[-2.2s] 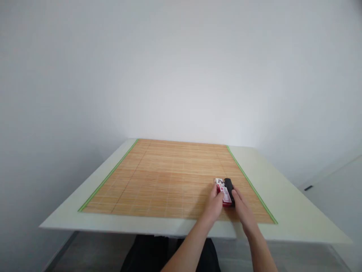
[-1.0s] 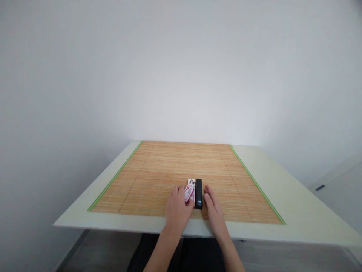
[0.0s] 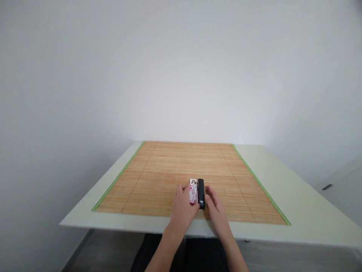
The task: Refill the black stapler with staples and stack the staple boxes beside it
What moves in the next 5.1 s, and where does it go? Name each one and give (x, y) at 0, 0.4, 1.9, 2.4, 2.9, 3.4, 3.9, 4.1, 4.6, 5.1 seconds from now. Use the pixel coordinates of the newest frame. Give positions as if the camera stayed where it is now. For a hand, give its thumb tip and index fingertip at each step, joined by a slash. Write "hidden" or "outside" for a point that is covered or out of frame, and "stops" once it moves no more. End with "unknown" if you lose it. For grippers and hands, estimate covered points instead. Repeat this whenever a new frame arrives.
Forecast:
black stapler: (201, 193) (201, 192) (202, 193) (203, 192) (190, 190) (198, 191) stops
red and white staple box: (193, 195) (194, 196) (172, 179) stops
red and white staple box: hidden hidden (194, 194) (187, 208) (188, 206) (189, 207) (188, 209) (193, 208) (194, 207) (191, 208)
left hand: (195, 202)/(193, 188) (197, 204)/(195, 188) (197, 193)/(198, 188) (189, 213)/(193, 198) (191, 209)/(191, 195) (190, 211)/(191, 194) (185, 214)/(187, 207) (190, 214)/(192, 206) (192, 210)/(191, 197) (192, 210)/(190, 195)
right hand: (207, 196)/(207, 186) (200, 201)/(206, 186) (199, 200)/(206, 185) (209, 199)/(206, 189) (194, 193)/(189, 186) (219, 182)/(217, 179) (220, 199)/(217, 197) (204, 208)/(201, 212) (217, 201)/(209, 201) (193, 188)/(190, 192)

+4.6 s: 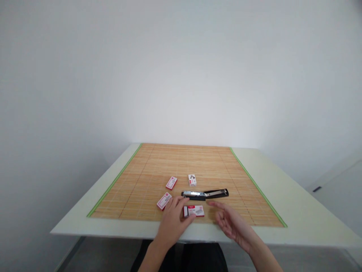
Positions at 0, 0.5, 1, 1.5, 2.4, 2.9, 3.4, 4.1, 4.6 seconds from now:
black stapler: (203, 195) (203, 195) (203, 195) (203, 195) (203, 195) (203, 195) (203, 195) (189, 194) (199, 194)
red and white staple box: (195, 211) (191, 212) (190, 211) (186, 213) (184, 214) (196, 211) (194, 209) (193, 210) (181, 208)
strip of metal staples: hidden hidden (188, 193) (186, 211) (186, 213) (188, 212) hidden hidden hidden
left hand: (192, 214)/(191, 200) (192, 214)/(190, 199) (190, 215)/(188, 198) (181, 219)/(182, 215) (179, 220)/(182, 214) (187, 221)/(187, 208) (194, 216)/(190, 198) (193, 216)/(191, 202) (181, 210)/(180, 205)
right hand: (217, 204)/(209, 204) (193, 191)/(190, 196) (187, 192)/(187, 194) (188, 209)/(189, 211) (191, 215)/(189, 217) (205, 210)/(205, 211) (211, 207)/(212, 208) (192, 196)/(191, 192) (201, 197)/(201, 196)

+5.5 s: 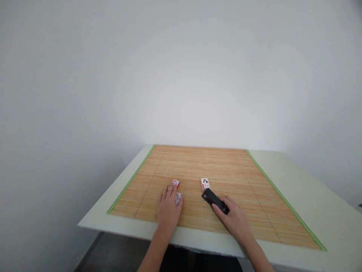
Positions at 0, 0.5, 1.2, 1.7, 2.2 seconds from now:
black stapler: (215, 201) (218, 200) (222, 197) (189, 197) (168, 193)
red and white staple box: (175, 184) (162, 185) (162, 181) (161, 185) (158, 184)
red and white staple box: (178, 198) hidden hidden (165, 199) (162, 197)
white staple box with black picture: (205, 184) (205, 184) (171, 184) (168, 184) (164, 184)
left hand: (180, 196)/(177, 184) (182, 192)/(180, 181) (173, 188)/(176, 181) (160, 187)/(161, 181) (156, 189)/(157, 183)
right hand: (216, 205)/(216, 203) (219, 203)/(219, 203) (221, 201)/(221, 200) (193, 212)/(192, 207) (169, 209)/(171, 194)

